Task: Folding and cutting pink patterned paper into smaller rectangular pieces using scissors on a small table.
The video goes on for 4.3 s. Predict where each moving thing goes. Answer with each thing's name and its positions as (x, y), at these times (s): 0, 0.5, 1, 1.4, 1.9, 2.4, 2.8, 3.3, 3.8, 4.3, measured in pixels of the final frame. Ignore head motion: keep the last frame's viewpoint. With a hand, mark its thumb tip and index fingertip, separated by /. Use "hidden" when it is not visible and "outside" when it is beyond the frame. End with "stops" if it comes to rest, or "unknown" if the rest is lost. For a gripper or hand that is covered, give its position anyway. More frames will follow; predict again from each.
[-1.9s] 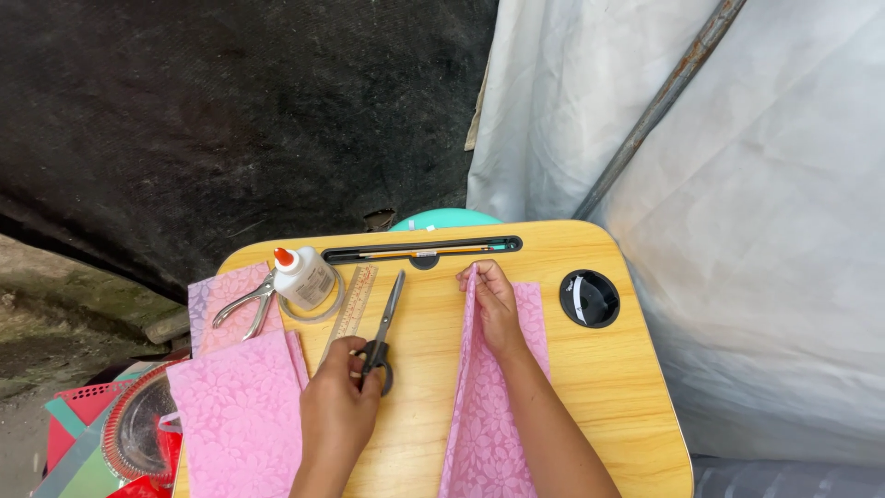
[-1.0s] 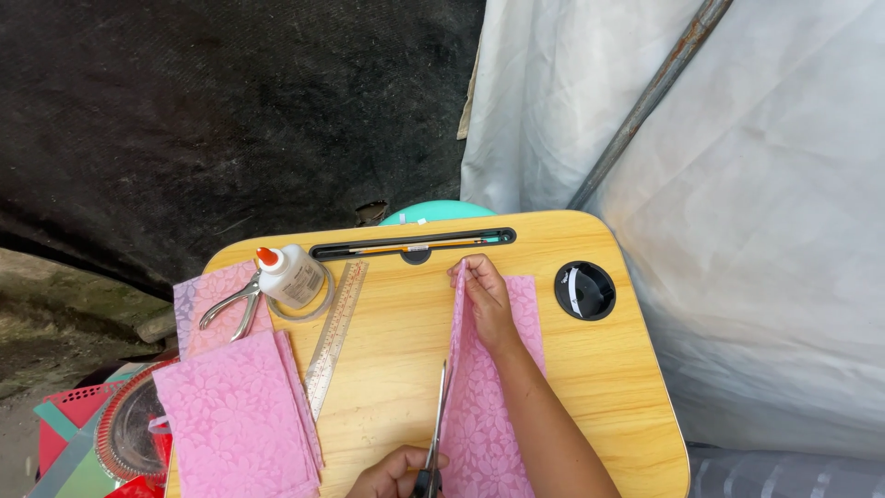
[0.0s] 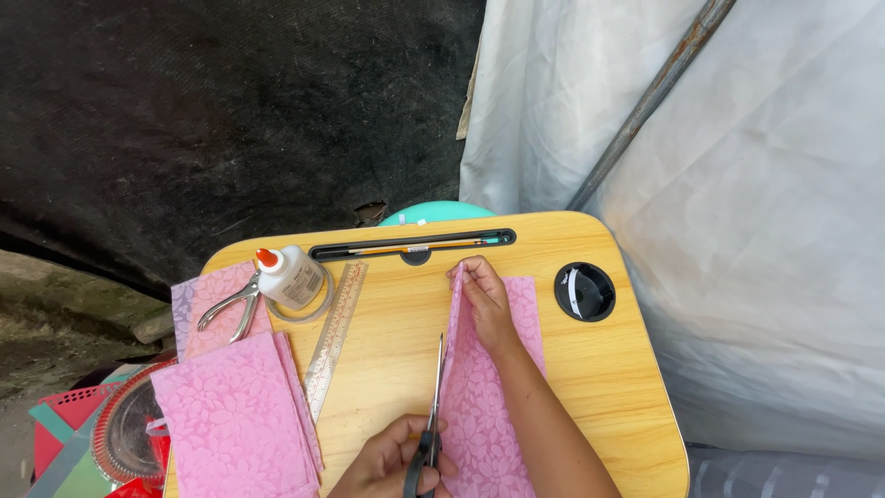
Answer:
black-handled scissors: (433, 419) (439, 400) (443, 390) (443, 389) (438, 378) (440, 375) (438, 360) (439, 358) (439, 342) (437, 325)
left hand: (432, 473)/(443, 429) (448, 459)/(448, 402) (452, 446)/(448, 391) (450, 447)/(447, 395) (451, 429)/(446, 382) (450, 426)/(446, 381) (449, 407)/(447, 366) (450, 405)/(446, 364) (447, 389)/(444, 350) (445, 368)/(443, 331)

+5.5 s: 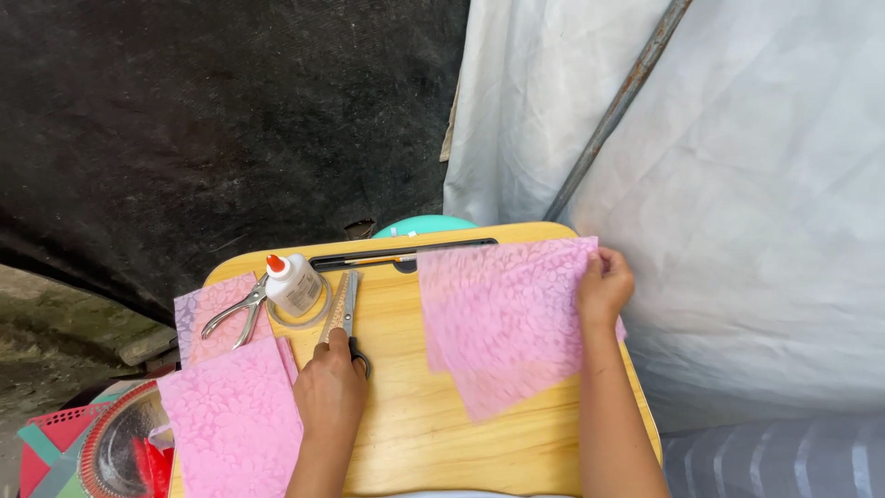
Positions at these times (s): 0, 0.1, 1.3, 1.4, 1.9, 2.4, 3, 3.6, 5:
pink floral paper sheet: (505, 318) (513, 301) (503, 328) (502, 344) (460, 410) (438, 367) (438, 376) (439, 376) (448, 421)
pink floral paper sheet: (495, 304) (506, 295) (536, 339) (524, 334) stops
left hand: (348, 361)/(339, 347) (349, 360)/(340, 347) (477, 414)/(459, 358) (446, 407)/(455, 376) (391, 436)/(407, 415) (387, 405)/(381, 427) (388, 409)/(380, 415) (389, 409)/(377, 411) (394, 395)/(386, 381)
right hand: (593, 257)/(594, 253) (608, 268)/(610, 266) (612, 357)/(616, 326) (604, 375)/(599, 327) (526, 406)/(508, 400) (500, 402)/(502, 366) (499, 405)/(492, 376) (483, 351)/(492, 317) (519, 378)/(526, 343)

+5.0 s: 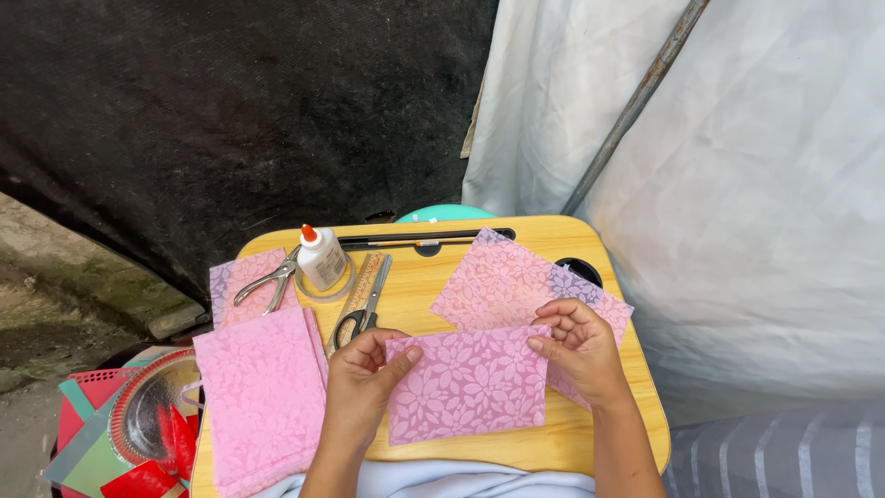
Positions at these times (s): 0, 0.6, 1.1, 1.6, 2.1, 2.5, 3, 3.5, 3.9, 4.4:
pink floral paper sheet: (466, 383) (465, 385) (453, 379) (431, 338) (442, 331) (442, 331) (437, 326) (441, 329) (439, 330) (433, 331)
left hand: (417, 356)/(410, 342) (396, 353)/(396, 346) (388, 344)/(388, 338) (448, 259)/(448, 257) (466, 274)/(463, 267) (466, 277)/(463, 278) (481, 338)/(456, 279) (481, 352)/(456, 274) (477, 356)/(454, 274) (441, 358)/(410, 296)
right hand: (534, 349)/(542, 315) (537, 347)/(543, 311) (531, 348)/(545, 338) (481, 389)/(471, 372) (486, 383)/(476, 369) (486, 383)/(477, 370) (487, 385)/(479, 376) (475, 289)/(465, 266) (472, 290)/(469, 259) (432, 322)/(426, 291)

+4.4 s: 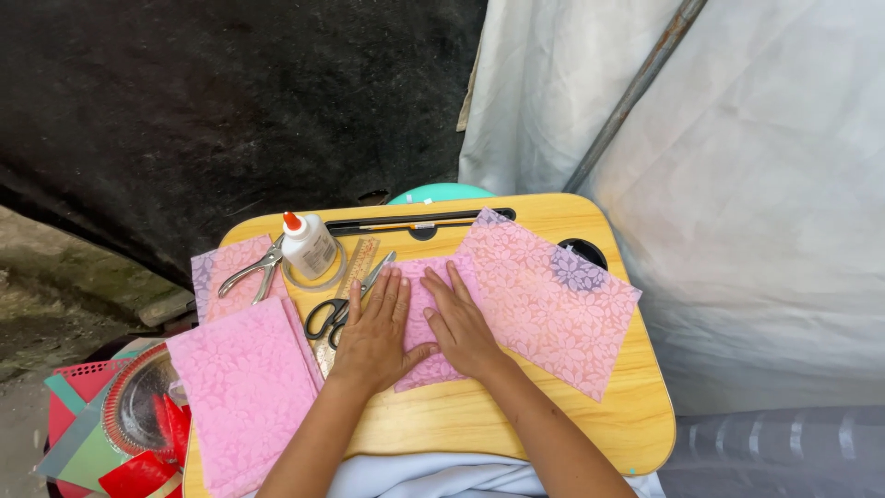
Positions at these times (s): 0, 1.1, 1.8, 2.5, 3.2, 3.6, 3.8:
pink floral paper sheet: (430, 321) (440, 320) (450, 306) stops
left hand: (440, 349)/(405, 284) (405, 314)/(395, 310) (420, 294)/(413, 270) (413, 271)/(411, 246) (345, 304)/(350, 296) (417, 315)/(406, 314) (419, 306)/(405, 299)
right hand: (428, 312)/(421, 279) (411, 354)/(414, 286) (417, 340)/(433, 274) (414, 367)/(417, 287) (413, 373)/(415, 289) (413, 370)/(423, 279) (411, 365)/(427, 277)

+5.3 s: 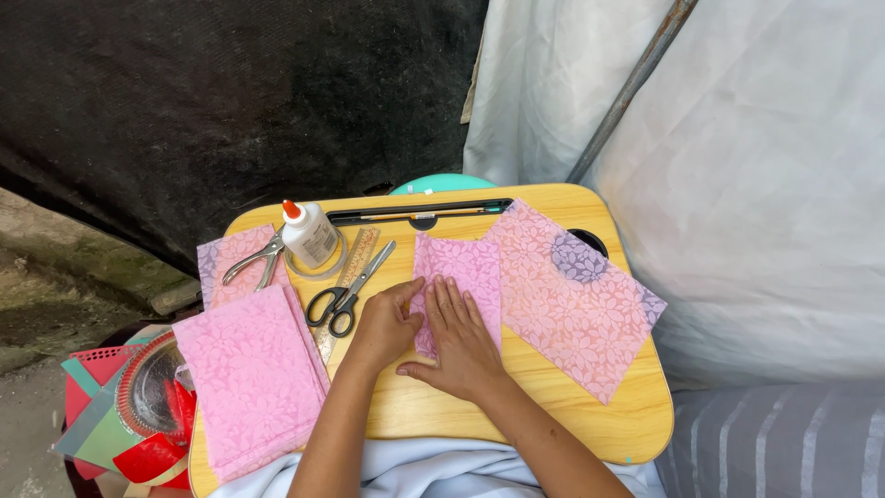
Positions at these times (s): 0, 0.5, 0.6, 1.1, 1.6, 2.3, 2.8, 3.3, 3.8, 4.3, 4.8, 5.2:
black-handled scissors: (351, 290) (351, 290) (351, 290) (351, 290) (351, 290) (351, 290) (351, 290) (351, 297) (426, 423) (444, 409) (444, 408) (438, 380)
left hand: (413, 321)/(418, 284) (413, 325)/(418, 286) (415, 326)/(419, 285) (416, 324)/(422, 283) (337, 318)/(339, 303) (433, 339)/(422, 298) (379, 309)/(376, 293) (337, 324)/(335, 310) (436, 491)/(448, 434) (460, 457)/(468, 410) (462, 459)/(467, 412) (456, 420)/(462, 383)
right hand: (399, 380)/(429, 293) (403, 376)/(431, 289) (403, 374)/(431, 289) (421, 349)/(430, 290) (423, 337)/(429, 291) (430, 338)/(430, 289) (425, 338)/(432, 289) (426, 336)/(433, 289) stops

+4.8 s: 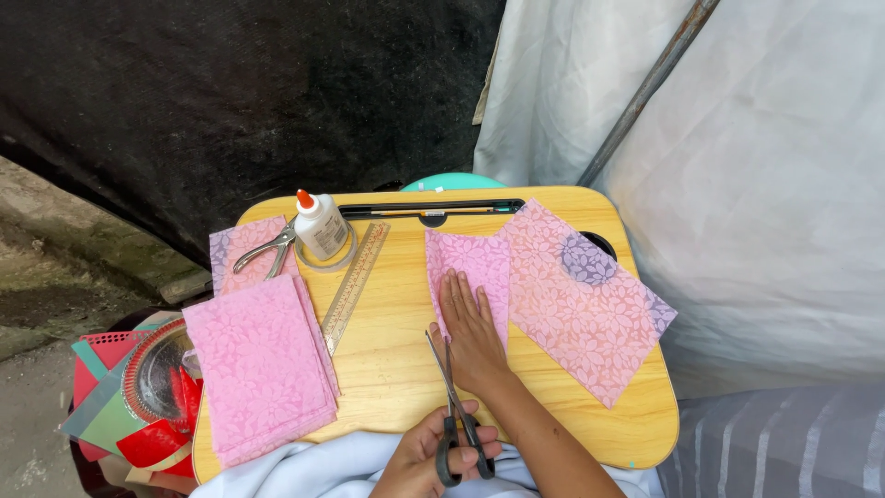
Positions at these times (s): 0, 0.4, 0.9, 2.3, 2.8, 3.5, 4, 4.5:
black-handled scissors: (454, 403) (449, 374) (444, 377) (437, 366) (432, 350) (429, 338) (428, 338) (427, 330)
left hand: (470, 454)/(475, 408) (466, 414)/(472, 378) (463, 423)/(464, 381) (449, 403)/(429, 390) (442, 381)/(439, 369) (435, 363)/(433, 355) (435, 364)/(430, 359) (434, 356)/(413, 351)
right hand: (433, 325)/(446, 278) (436, 326)/(447, 280) (430, 335)/(448, 280) (434, 340)/(447, 282) (435, 342)/(446, 282) (435, 344)/(443, 282) stops

